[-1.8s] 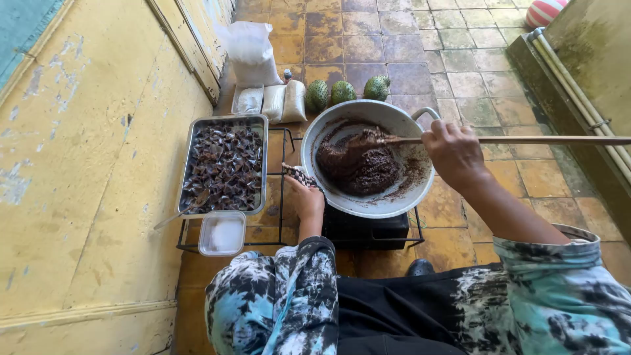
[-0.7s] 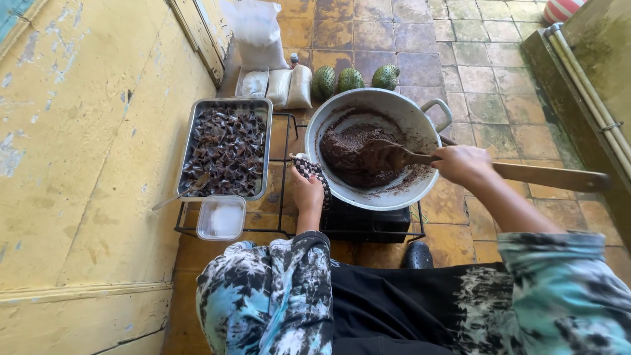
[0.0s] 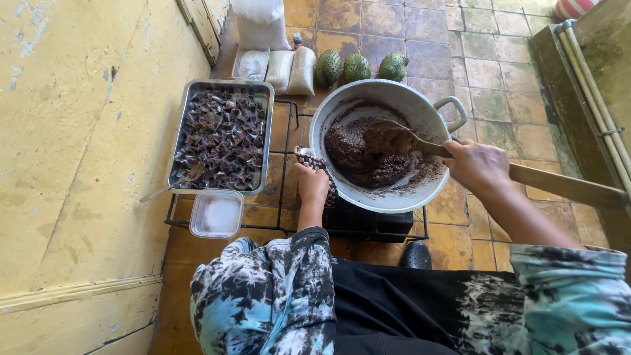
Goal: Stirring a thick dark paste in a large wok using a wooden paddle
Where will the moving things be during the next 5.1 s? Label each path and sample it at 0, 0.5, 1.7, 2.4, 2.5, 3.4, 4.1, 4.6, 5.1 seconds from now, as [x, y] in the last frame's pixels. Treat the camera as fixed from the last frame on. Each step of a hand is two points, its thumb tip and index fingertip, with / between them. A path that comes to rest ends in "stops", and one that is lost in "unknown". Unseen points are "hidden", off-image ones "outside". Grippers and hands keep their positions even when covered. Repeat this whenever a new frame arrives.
long wooden paddle: [511, 172] [504, 166] [535, 171] [524, 168] [529, 170] [522, 180] [498, 157] [536, 172] [531, 198]
right hand: [444, 162]/[443, 145] [449, 164]/[446, 149] [477, 162]/[470, 159] [467, 166]/[463, 159] [467, 165]/[466, 156] [463, 166]/[463, 162] [447, 152]/[431, 143] [474, 159]/[478, 151] [462, 196]/[466, 192]

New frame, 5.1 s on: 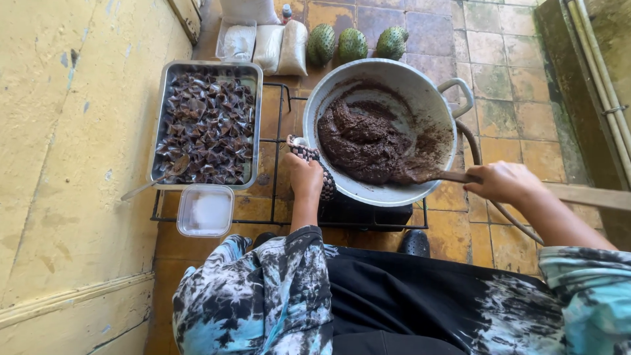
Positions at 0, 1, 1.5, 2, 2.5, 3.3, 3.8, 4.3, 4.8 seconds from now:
long wooden paddle: [537, 189] [390, 187] [430, 205] [418, 206] [431, 206] [558, 145] [481, 203] [369, 191] [421, 197]
right hand: [465, 187]/[469, 182] [391, 146]/[377, 155] [435, 160]/[406, 168] [408, 164]/[392, 176] [412, 161]/[403, 176] [507, 153]/[520, 163] [426, 193]/[428, 184] [353, 154]/[352, 160] [414, 156]/[396, 161]

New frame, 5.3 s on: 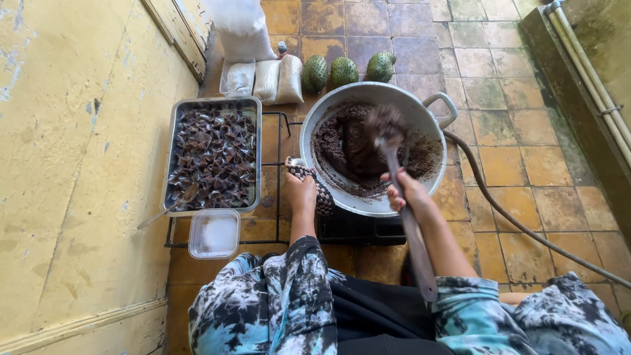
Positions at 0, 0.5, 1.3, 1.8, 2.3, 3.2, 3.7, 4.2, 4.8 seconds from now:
long wooden paddle: [405, 205] [422, 219] [531, 143] [518, 183] [395, 203] [412, 207] [410, 222] [422, 168] [429, 171]
right hand: [402, 171]/[383, 177] [400, 190]/[400, 197] [473, 152]/[478, 150] [453, 185]/[454, 179] [377, 200]/[384, 194] [410, 171]/[394, 182] [402, 186]/[393, 197] [418, 166]/[418, 164] [416, 178]/[418, 161]

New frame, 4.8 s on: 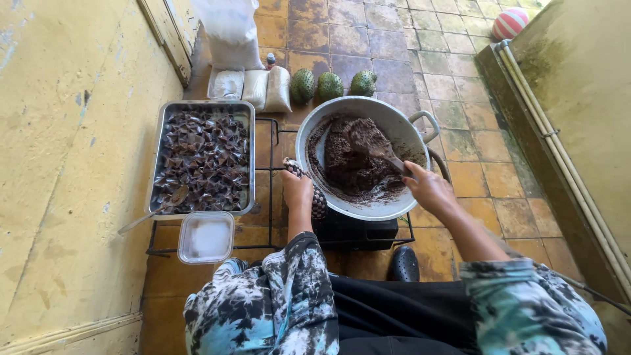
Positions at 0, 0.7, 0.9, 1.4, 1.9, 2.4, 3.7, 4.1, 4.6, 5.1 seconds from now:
long wooden paddle: [414, 176] [482, 169] [514, 145] [490, 196] [445, 128] [461, 129] [482, 188] [500, 175] [495, 193] [386, 222]
left hand: [303, 181]/[293, 174] [300, 181]/[292, 175] [302, 181]/[293, 175] [302, 184]/[291, 176] [301, 186]/[280, 176] [300, 186]/[283, 177] [297, 183]/[283, 176] [297, 182]/[284, 176] [296, 181]/[284, 175] [302, 182]/[290, 175]
right hand: [403, 182]/[403, 166] [423, 172]/[421, 165] [446, 154]/[446, 152] [447, 184]/[443, 174] [403, 131]/[399, 122] [418, 144]/[405, 139] [432, 182]/[423, 170] [450, 162]/[450, 152] [435, 196]/[437, 196] [358, 204]/[363, 202]

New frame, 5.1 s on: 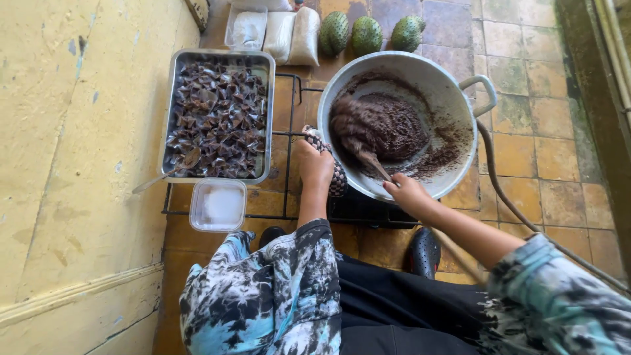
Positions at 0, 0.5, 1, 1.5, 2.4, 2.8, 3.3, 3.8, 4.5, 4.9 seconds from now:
long wooden paddle: [412, 205] [404, 180] [460, 197] [441, 212] [568, 173] [422, 183] [390, 177] [445, 194] [469, 166] [574, 133]
right hand: [383, 184]/[389, 180] [406, 139]/[387, 141] [461, 149]/[428, 150] [433, 164]/[413, 173] [493, 170]/[500, 167] [402, 185]/[409, 183] [390, 139]/[374, 148] [446, 148]/[426, 157] [451, 164]/[455, 169] [499, 139]/[508, 138]

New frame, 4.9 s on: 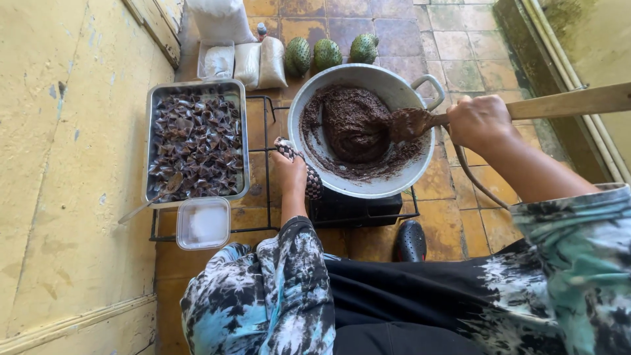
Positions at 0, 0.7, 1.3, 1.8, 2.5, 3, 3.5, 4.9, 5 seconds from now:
long wooden paddle: [515, 109] [373, 191] [395, 196] [455, 152] [493, 158] [443, 86] [479, 114] [483, 138] [496, 138]
left hand: [298, 161]/[286, 154] [297, 164]/[287, 156] [299, 162]/[290, 156] [300, 163]/[289, 154] [297, 164]/[279, 156] [295, 163]/[273, 155] [295, 162]/[281, 156] stops
right hand: [453, 125]/[462, 123] [345, 170]/[349, 177] [384, 153]/[370, 164] [412, 142]/[423, 146] [441, 150]/[453, 139] [394, 102]/[398, 95] [427, 128]/[420, 119] [430, 139]/[417, 128] [440, 132]/[432, 126]

